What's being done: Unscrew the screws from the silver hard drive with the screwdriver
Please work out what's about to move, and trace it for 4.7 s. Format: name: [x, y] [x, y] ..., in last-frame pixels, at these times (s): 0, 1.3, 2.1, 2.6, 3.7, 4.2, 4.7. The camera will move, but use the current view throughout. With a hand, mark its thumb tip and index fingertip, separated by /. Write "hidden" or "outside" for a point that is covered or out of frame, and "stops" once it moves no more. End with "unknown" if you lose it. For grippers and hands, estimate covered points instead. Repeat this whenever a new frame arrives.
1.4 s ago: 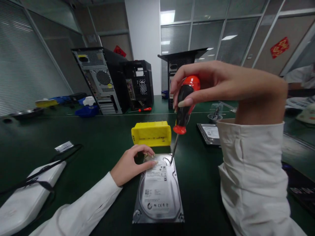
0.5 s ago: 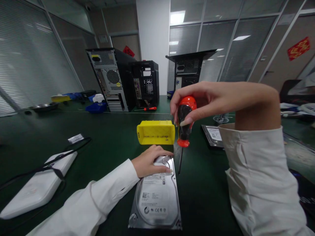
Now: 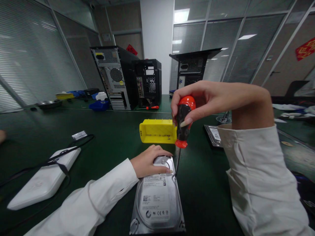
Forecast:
red and black screwdriver: [183, 131] [182, 131] [186, 125] [186, 122] stops
left hand: [170, 172]/[173, 156] [172, 185]/[176, 174] [171, 177]/[170, 174] [170, 175]/[168, 173] [170, 173]/[174, 170] [172, 173]/[169, 165] [176, 169]/[168, 166]
right hand: [189, 123]/[174, 117] [190, 122]/[175, 116] [193, 116]/[180, 107] [192, 110]/[182, 104] [192, 109]/[182, 104] [191, 109]/[181, 102] [187, 108]/[178, 101]

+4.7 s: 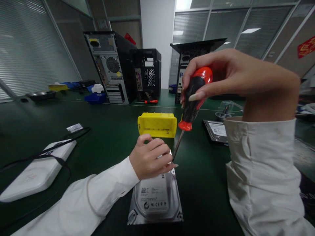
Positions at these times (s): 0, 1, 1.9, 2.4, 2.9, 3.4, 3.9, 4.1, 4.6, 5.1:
red and black screwdriver: [190, 111] [189, 113] [185, 121] [187, 116] [186, 119] [186, 121] [186, 123] stops
left hand: [176, 163]/[168, 159] [180, 170]/[173, 161] [186, 176]/[179, 170] [182, 175]/[175, 171] [180, 175]/[177, 171] [174, 170]/[178, 164] [174, 163]/[177, 165] [175, 165]/[177, 166] [173, 167]/[178, 167] [174, 170]/[177, 168]
right hand: [193, 97]/[183, 91] [190, 102]/[181, 95] [185, 113]/[170, 105] [190, 105]/[176, 98] [190, 108]/[174, 100] [189, 111]/[174, 104] [189, 111]/[173, 106] stops

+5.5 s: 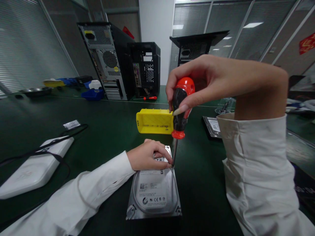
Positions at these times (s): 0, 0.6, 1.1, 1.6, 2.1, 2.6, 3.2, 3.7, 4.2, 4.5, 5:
left hand: [169, 166]/[172, 166] [171, 166]/[173, 166] [171, 165]/[173, 164] [170, 165]/[173, 165] [169, 165]/[174, 165] [170, 167]/[173, 166] [170, 166]/[172, 166] [173, 167]/[173, 165] [171, 167]/[174, 164] [173, 167]/[176, 162] [181, 162]/[177, 158]
right hand: [184, 109]/[166, 102] [184, 111]/[170, 103] [183, 111]/[170, 103] [184, 111]/[170, 103] [184, 112]/[170, 104] [184, 113]/[170, 104] [190, 115]/[170, 106] [190, 119]/[169, 109] [190, 118]/[167, 107] [188, 116]/[166, 106] [179, 114]/[167, 106]

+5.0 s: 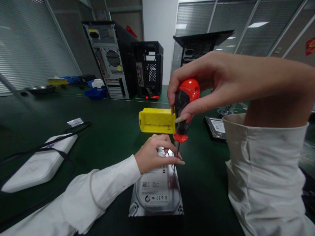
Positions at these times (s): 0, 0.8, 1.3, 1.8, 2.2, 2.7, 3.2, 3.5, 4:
right hand: [186, 118]/[172, 108] [180, 119]/[167, 107] [179, 119]/[167, 105] [181, 104]/[160, 97] [182, 109]/[167, 105] [184, 112]/[163, 108] [180, 115]/[167, 107] [174, 113]/[171, 107] [184, 90]/[152, 86]

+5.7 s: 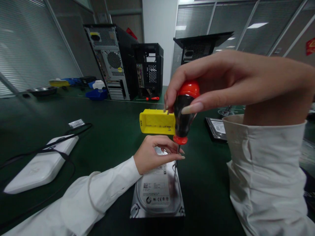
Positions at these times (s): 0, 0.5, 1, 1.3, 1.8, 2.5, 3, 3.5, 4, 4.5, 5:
red and black screwdriver: [183, 125] [182, 127] [183, 122] [178, 120] [186, 124] [181, 119] [180, 121] [184, 126] [185, 124] [178, 119] [181, 121]
left hand: [184, 159]/[181, 156] [183, 160]/[182, 156] [182, 159]/[182, 154] [181, 158]/[181, 153] [179, 158]/[185, 155] [182, 157]/[179, 153] [183, 160]/[177, 154] [185, 159]/[187, 157] [184, 162]/[184, 159] [183, 160]/[184, 160] [185, 163]/[179, 161]
right hand: [197, 109]/[168, 107] [199, 115]/[168, 109] [168, 114]/[175, 109] [149, 106]/[170, 104] [192, 118]/[169, 105] [171, 101]/[162, 97] [184, 112]/[157, 94] [199, 113]/[163, 102] [183, 115]/[168, 114] [159, 101]/[163, 95] [188, 109]/[163, 98]

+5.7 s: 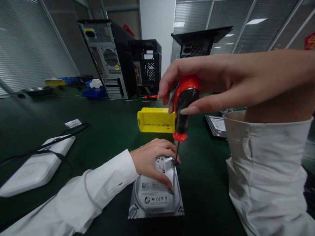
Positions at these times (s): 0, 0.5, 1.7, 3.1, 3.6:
red and black screwdriver: [183, 121] [179, 120] [182, 119] [186, 120] [190, 118]
right hand: [193, 109]/[160, 95] [175, 111]/[162, 105] [178, 99]/[165, 99] [179, 112]/[175, 105] [188, 88]/[184, 96]

